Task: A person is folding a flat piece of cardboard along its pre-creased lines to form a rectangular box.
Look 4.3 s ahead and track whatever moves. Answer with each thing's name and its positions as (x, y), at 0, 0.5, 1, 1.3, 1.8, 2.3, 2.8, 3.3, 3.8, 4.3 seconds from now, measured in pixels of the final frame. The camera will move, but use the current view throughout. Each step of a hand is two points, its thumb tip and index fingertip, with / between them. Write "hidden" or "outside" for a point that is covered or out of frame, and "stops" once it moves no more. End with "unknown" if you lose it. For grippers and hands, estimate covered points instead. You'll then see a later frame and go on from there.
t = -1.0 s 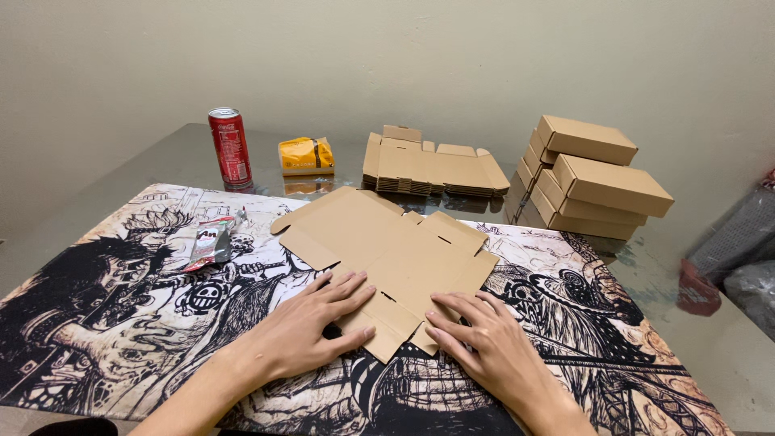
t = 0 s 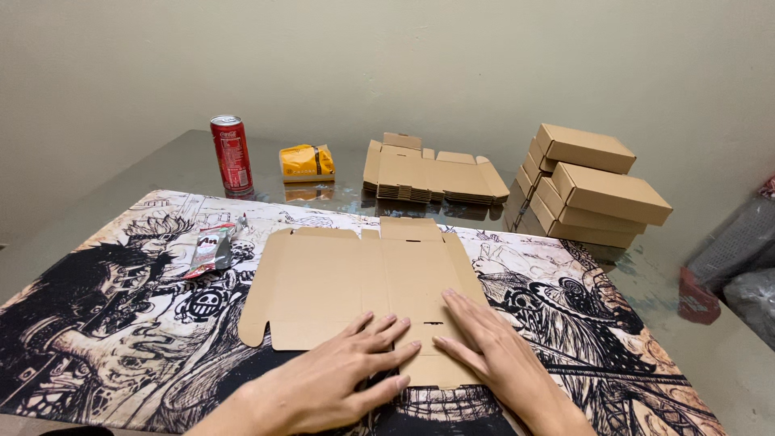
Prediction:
flat brown cardboard box blank: (369, 294) (416, 290) (417, 289) (417, 288) (418, 284) (415, 294) (410, 296) stops
left hand: (410, 389)/(426, 346) (362, 337)/(365, 294) (319, 325)/(362, 289) (335, 301)/(356, 285) (423, 266)/(390, 235) (408, 268)/(397, 244) (382, 254)/(365, 239) (364, 259)/(355, 249) (432, 294)/(409, 263) (433, 290)/(413, 257)
right hand: (438, 353)/(443, 302) (480, 349)/(458, 316) (432, 372)/(414, 326) (433, 371)/(413, 327) (437, 354)/(419, 315) (422, 258)/(412, 249) (420, 260)/(413, 251) (423, 258)/(417, 253) (425, 262)/(438, 239) (429, 254)/(445, 236)

